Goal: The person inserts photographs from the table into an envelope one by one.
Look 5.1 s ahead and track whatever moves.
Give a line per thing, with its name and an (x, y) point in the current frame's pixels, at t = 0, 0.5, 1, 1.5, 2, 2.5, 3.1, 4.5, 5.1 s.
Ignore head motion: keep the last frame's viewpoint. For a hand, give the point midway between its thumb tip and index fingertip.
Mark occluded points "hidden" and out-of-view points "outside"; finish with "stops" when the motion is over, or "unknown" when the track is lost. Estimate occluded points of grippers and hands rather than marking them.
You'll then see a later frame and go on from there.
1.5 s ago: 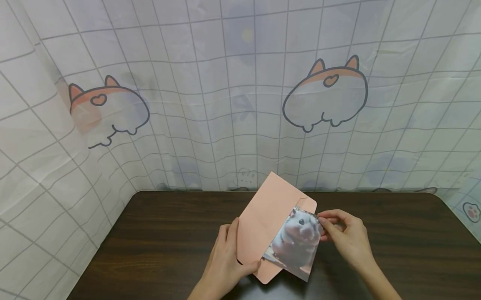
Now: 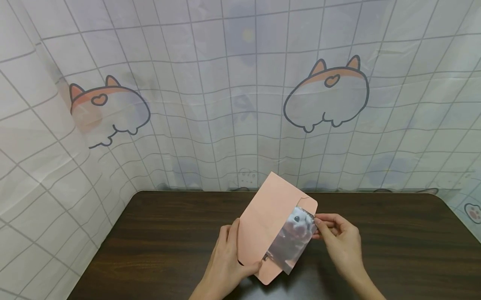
right hand: (311, 214) (311, 214) (310, 216) (307, 214) (297, 219) (297, 220) (298, 218) (292, 222) (293, 222)

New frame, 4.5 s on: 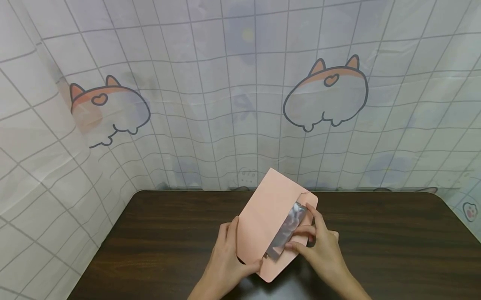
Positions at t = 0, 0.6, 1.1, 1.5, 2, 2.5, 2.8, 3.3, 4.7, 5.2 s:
pink envelope: (273, 222) (277, 224) (278, 225) (277, 225) (278, 226) (281, 226) (285, 228) (286, 229) (286, 229) (284, 235)
hamster photograph: (287, 230) (289, 233) (290, 232) (288, 234) (289, 234) (292, 235) (295, 234) (297, 235) (296, 232) (292, 237)
left hand: (248, 233) (252, 235) (252, 236) (252, 235) (252, 236) (254, 236) (257, 237) (258, 238) (257, 237) (256, 241)
right hand: (292, 220) (292, 221) (293, 219) (292, 220) (295, 222) (289, 234) (292, 232) (294, 229) (299, 222) (306, 223)

